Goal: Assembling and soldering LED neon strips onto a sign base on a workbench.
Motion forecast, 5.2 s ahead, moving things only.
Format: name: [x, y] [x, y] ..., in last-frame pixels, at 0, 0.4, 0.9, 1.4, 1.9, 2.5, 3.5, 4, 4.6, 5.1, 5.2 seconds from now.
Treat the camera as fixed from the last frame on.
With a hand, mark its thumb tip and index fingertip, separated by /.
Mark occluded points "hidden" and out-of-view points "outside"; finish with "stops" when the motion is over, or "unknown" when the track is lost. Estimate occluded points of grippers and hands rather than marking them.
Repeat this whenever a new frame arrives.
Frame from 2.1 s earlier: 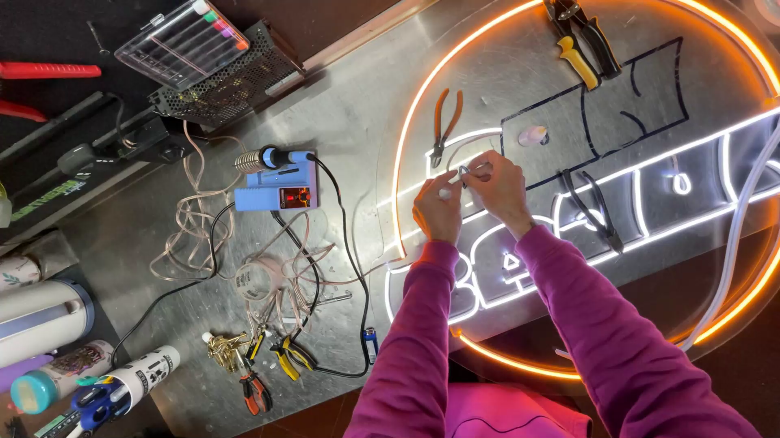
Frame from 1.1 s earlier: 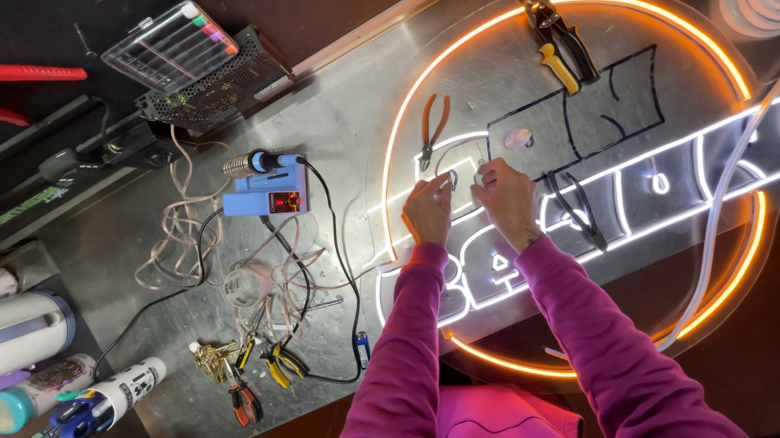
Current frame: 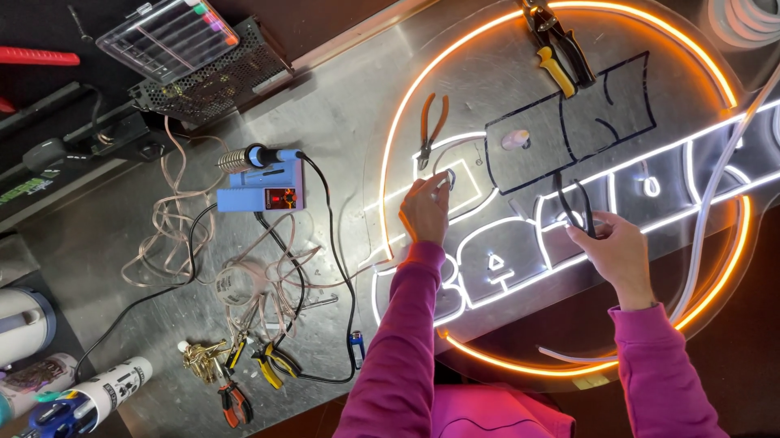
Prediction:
black pliers: [579, 212] [533, 202] [497, 191] [527, 186] [518, 174] [516, 168] [486, 156] [489, 156] [483, 162] stops
right hand: [572, 232]/[589, 214] [545, 219]/[540, 202] [506, 206]/[496, 197] [543, 204]/[535, 193] [532, 191]/[525, 183] [517, 184]/[510, 174] [470, 175]/[461, 162] [468, 176]/[464, 164] stops

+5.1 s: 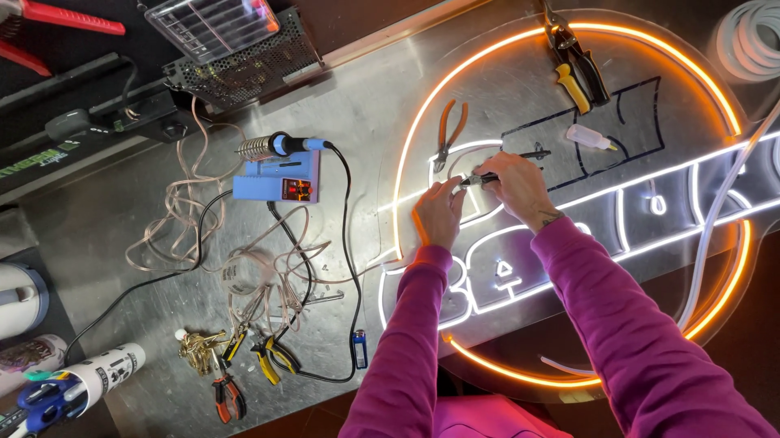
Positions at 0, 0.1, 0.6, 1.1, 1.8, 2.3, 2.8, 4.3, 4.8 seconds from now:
left hand: [462, 192]/[461, 181] [464, 191]/[461, 180] [464, 191]/[462, 180] [463, 191]/[462, 180] [417, 276]/[415, 256] [432, 335]/[431, 316] [411, 332]/[411, 315] [474, 184]/[471, 179] [475, 193]/[474, 185]
right hand: [482, 187]/[480, 175] [483, 187]/[480, 175] [481, 187]/[477, 173] [482, 188]/[479, 175] [562, 168]/[563, 147] [527, 165]/[531, 163] [526, 166]/[530, 162] [530, 160]/[534, 155] [583, 165]/[583, 165]

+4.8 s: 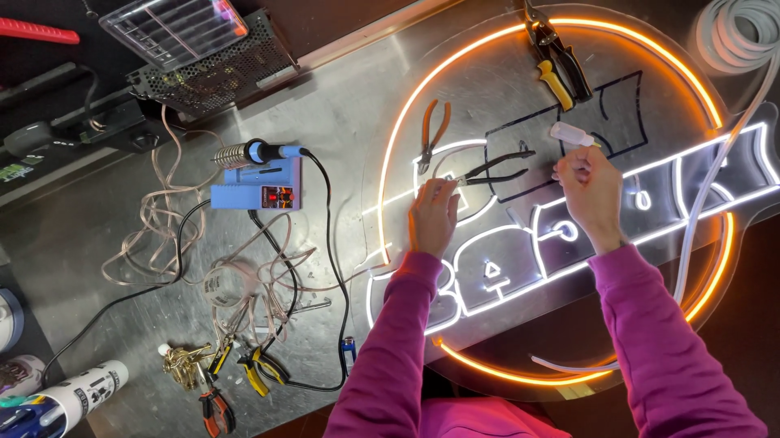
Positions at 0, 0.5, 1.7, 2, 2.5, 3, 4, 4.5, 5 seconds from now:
blue soldering iron: [273, 152] [273, 152] [273, 152] [263, 166] [276, 161] [536, 245] [488, 242] [476, 236] [468, 239]
left hand: [458, 195]/[456, 186] [402, 314]/[401, 300] [404, 347]/[403, 331] [347, 371]/[340, 350] [277, 281]/[275, 269] [419, 192]/[416, 195] [420, 192]/[414, 197] [419, 187]/[408, 194] [425, 192]/[420, 199]
right hand: [562, 164]/[562, 164] [545, 255]/[547, 243] [428, 235]/[424, 216] [282, 190]/[270, 146] [273, 181]/[263, 156] [551, 248]/[557, 248] [493, 238]/[498, 241] [484, 237]/[484, 232] [476, 238]/[468, 230]

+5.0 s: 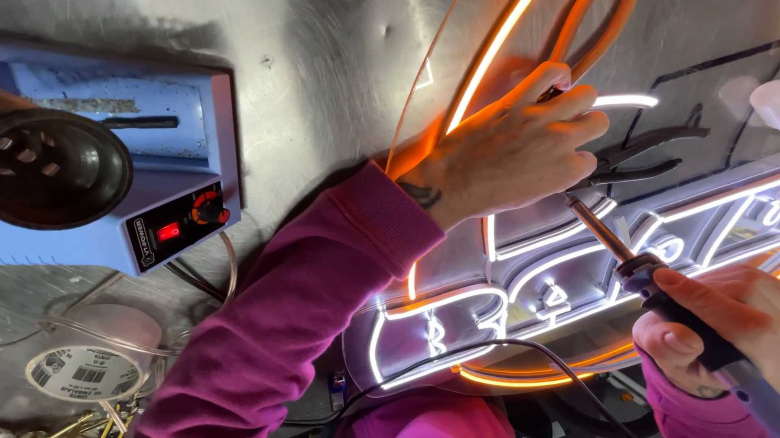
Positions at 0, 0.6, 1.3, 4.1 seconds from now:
blue soldering iron: [670, 302] [643, 282] [637, 266] outside
left hand: [559, 148]/[546, 164] [553, 145]/[545, 164] [533, 138]/[527, 155] [474, 39]/[482, 59]
right hand: [675, 292]/[670, 279] [637, 273]/[638, 267] [645, 260]/[634, 264] outside

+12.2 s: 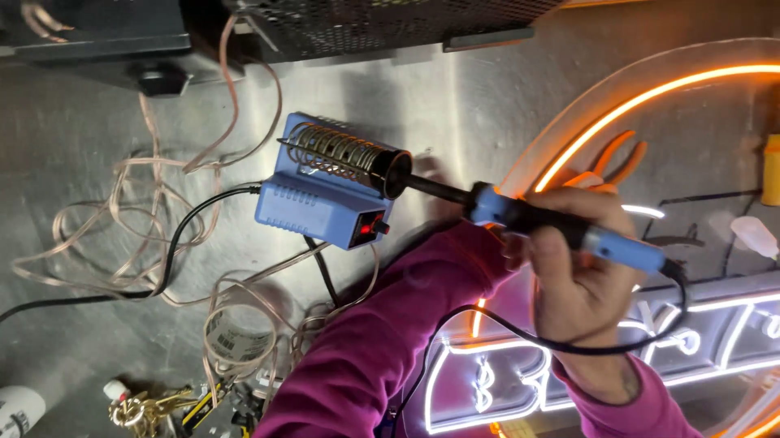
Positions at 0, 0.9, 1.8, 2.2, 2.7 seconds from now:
blue soldering iron: [524, 217] [460, 134] stops
left hand: [461, 141]/[579, 176] [604, 200]/[601, 214] [469, 200]/[511, 167] [399, 262]/[421, 234] [621, 253]/[622, 237]
right hand: [542, 234]/[544, 206] [638, 256]/[648, 225] [633, 241]/[649, 210] [641, 249]/[649, 218] [630, 248]/[637, 218]

